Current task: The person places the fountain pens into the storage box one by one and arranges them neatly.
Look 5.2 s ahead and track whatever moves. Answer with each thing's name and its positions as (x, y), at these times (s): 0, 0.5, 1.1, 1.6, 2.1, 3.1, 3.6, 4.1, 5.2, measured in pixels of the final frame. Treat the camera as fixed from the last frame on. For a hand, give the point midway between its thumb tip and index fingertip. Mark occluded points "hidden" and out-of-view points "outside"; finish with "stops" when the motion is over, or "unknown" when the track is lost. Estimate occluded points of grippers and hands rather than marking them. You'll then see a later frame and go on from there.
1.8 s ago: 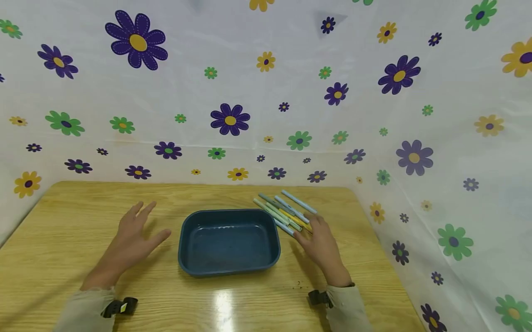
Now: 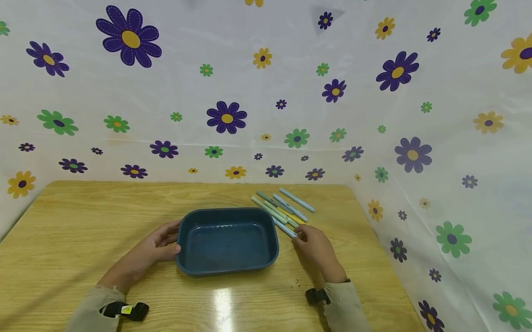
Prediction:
light blue fountain pen: (283, 228) (290, 234) (292, 238) (292, 241) (295, 250) (305, 253) (307, 248) (303, 229) (299, 229)
right hand: (294, 234) (304, 237) (307, 238) (310, 233) (303, 233) (302, 242) (304, 235) (303, 217) (298, 217)

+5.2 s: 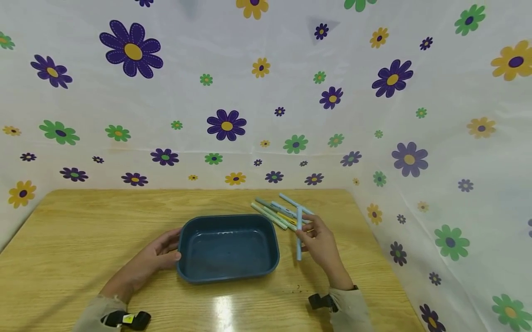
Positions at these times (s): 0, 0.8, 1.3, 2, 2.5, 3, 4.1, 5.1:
light blue fountain pen: (299, 233) (292, 233) (282, 233) (262, 231) (237, 240) (220, 247) (208, 253) (199, 254)
right hand: (298, 222) (291, 221) (282, 221) (262, 219) (237, 228) (221, 236) (210, 242) (202, 243)

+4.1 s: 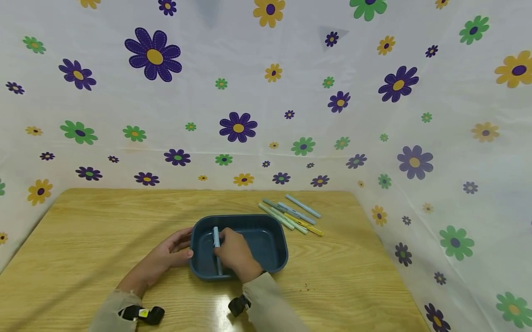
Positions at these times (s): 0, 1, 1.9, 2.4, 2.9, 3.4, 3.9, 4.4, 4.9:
yellow fountain pen: (303, 224) (303, 224) (303, 224) (303, 224) (304, 224) (303, 225) (315, 235) (322, 243) (320, 244)
right hand: (220, 241) (212, 241) (238, 229) (297, 222) (318, 228) (319, 233) (330, 244) (332, 258) (324, 242)

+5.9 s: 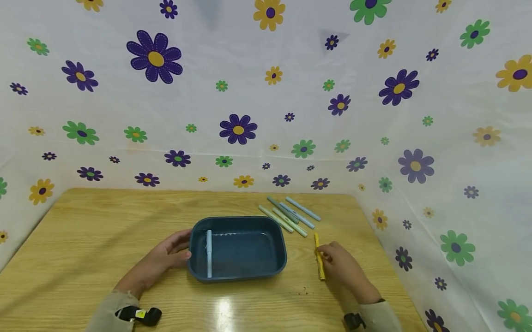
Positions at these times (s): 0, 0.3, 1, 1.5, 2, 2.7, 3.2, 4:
yellow fountain pen: (319, 256) (320, 260) (319, 258) (320, 256) (315, 247) (310, 246) (308, 243) (291, 240)
right hand: (318, 253) (320, 260) (316, 253) (318, 245) (314, 230) (310, 228) (309, 226) (292, 223)

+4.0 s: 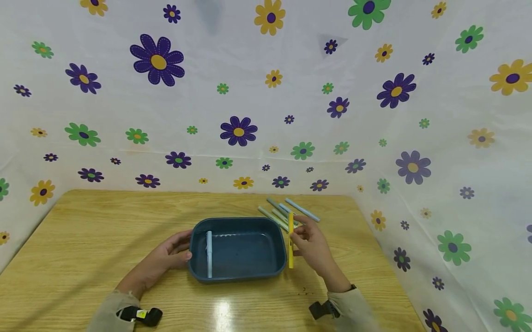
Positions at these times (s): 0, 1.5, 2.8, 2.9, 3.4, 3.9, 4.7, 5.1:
yellow fountain pen: (291, 241) (235, 247) (219, 254) stops
right hand: (291, 223) (237, 233) (220, 243) (220, 243) (228, 243) (260, 240) (303, 231) (304, 231)

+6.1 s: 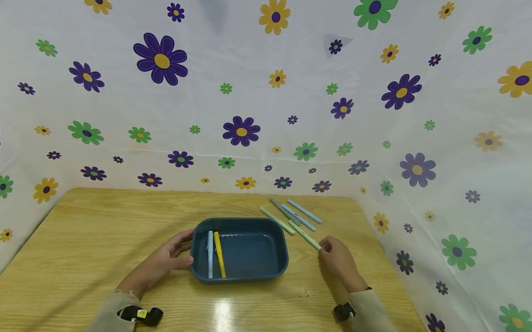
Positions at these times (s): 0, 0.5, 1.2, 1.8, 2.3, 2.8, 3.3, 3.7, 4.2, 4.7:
pale green fountain pen: (305, 235) (312, 239) (317, 244) (313, 252) (308, 255) (301, 258) (312, 262) (312, 261) (313, 261) (311, 245)
right hand: (321, 245) (327, 248) (334, 246) (328, 237) (320, 241) (309, 239) (305, 240) (308, 245) (309, 248) (309, 233)

